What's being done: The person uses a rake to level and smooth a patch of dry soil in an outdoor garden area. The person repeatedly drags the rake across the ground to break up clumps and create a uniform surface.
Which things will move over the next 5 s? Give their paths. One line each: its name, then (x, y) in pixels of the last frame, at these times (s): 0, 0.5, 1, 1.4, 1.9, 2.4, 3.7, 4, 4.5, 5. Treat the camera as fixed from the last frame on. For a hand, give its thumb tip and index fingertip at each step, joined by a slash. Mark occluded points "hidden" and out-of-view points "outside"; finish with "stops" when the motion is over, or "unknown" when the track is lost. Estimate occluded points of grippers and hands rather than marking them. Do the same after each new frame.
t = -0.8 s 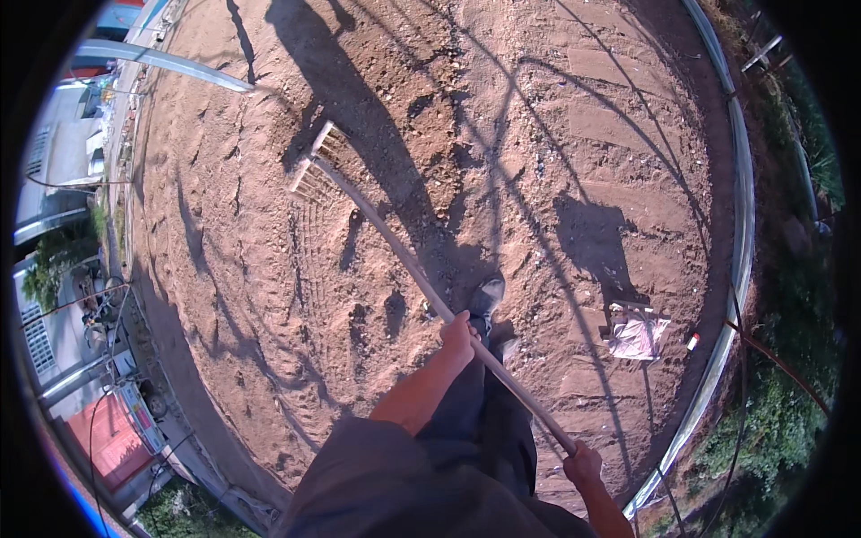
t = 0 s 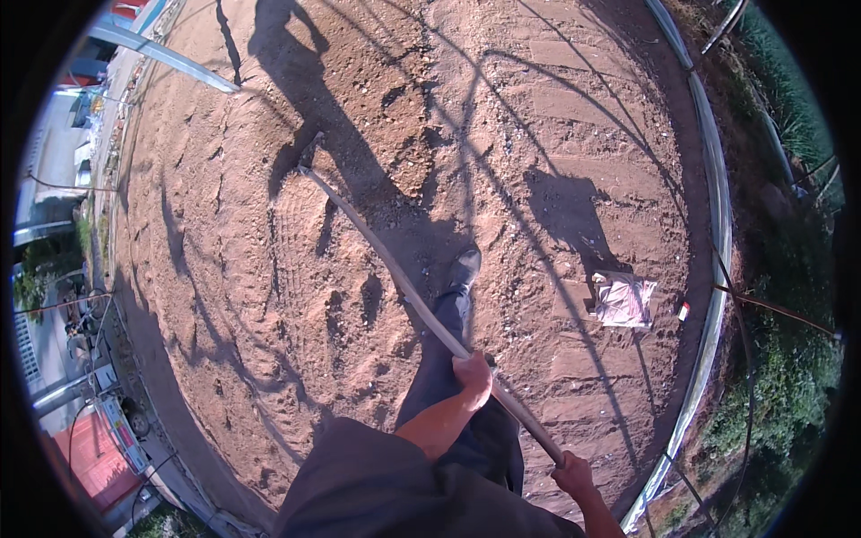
long wooden-handled rake: (420, 308) (482, 372) (406, 323) (353, 312) (435, 389) (502, 417) (457, 429) (486, 455) (425, 436) (380, 438)
left hand: (471, 353)/(464, 357) (540, 429)/(535, 439) (437, 337)/(437, 350) (369, 308)/(370, 319) (481, 421)/(464, 425) (554, 468)/(550, 476) (499, 462)/(497, 466) (556, 514)/(553, 518) (481, 458)/(477, 465) (409, 438)/(407, 444)
right hand: (553, 471)/(559, 463) outside (586, 483)/(589, 479) (465, 428)/(471, 420) (548, 520)/(555, 514) outside outside outside (575, 524)/(578, 521) (489, 513)/(492, 508)

